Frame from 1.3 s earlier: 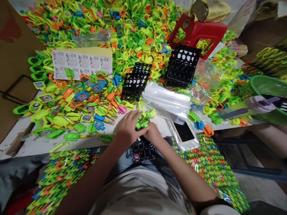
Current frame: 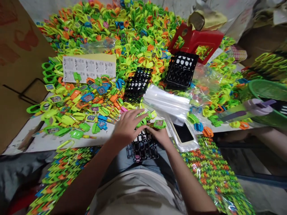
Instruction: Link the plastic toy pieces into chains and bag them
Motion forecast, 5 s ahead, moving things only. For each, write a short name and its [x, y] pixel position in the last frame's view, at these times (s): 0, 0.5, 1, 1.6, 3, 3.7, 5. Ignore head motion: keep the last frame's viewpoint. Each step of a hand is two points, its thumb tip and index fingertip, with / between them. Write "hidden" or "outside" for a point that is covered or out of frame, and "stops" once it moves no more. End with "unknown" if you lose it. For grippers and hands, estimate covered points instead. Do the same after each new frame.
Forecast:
black plastic grid tray: [143, 143] [144, 144] [144, 144] [142, 138] [144, 136] [146, 142] [141, 143]
green toy watch: [159, 124] [149, 125] [149, 121] hidden hidden hidden hidden
blue toy watch: [102, 124] [102, 124] [102, 124] [108, 127] [120, 144] [163, 123] [151, 122]
left hand: [145, 126]/[148, 116] [151, 131]/[148, 112] [151, 125]/[149, 111] [111, 129]/[110, 125] [119, 146]/[118, 143] [152, 118]/[152, 111] [155, 121]/[154, 112]
right hand: [147, 127]/[147, 125] [148, 130]/[145, 131] [148, 128]/[148, 130] [132, 149]/[130, 144] [129, 148]/[127, 139] [151, 124]/[151, 123] [149, 127]/[149, 130]

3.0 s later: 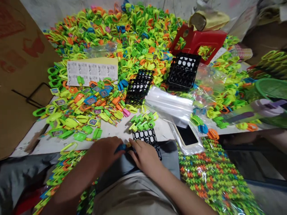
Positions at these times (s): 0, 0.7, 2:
black plastic grid tray: [146, 139] [148, 145] [143, 146]
blue toy watch: [122, 147] [166, 124] [153, 123]
left hand: [121, 149]/[121, 146] [155, 120]/[154, 113] [157, 123]/[156, 114]
right hand: [131, 151]/[130, 142] [153, 126]/[153, 125] [152, 129]/[151, 132]

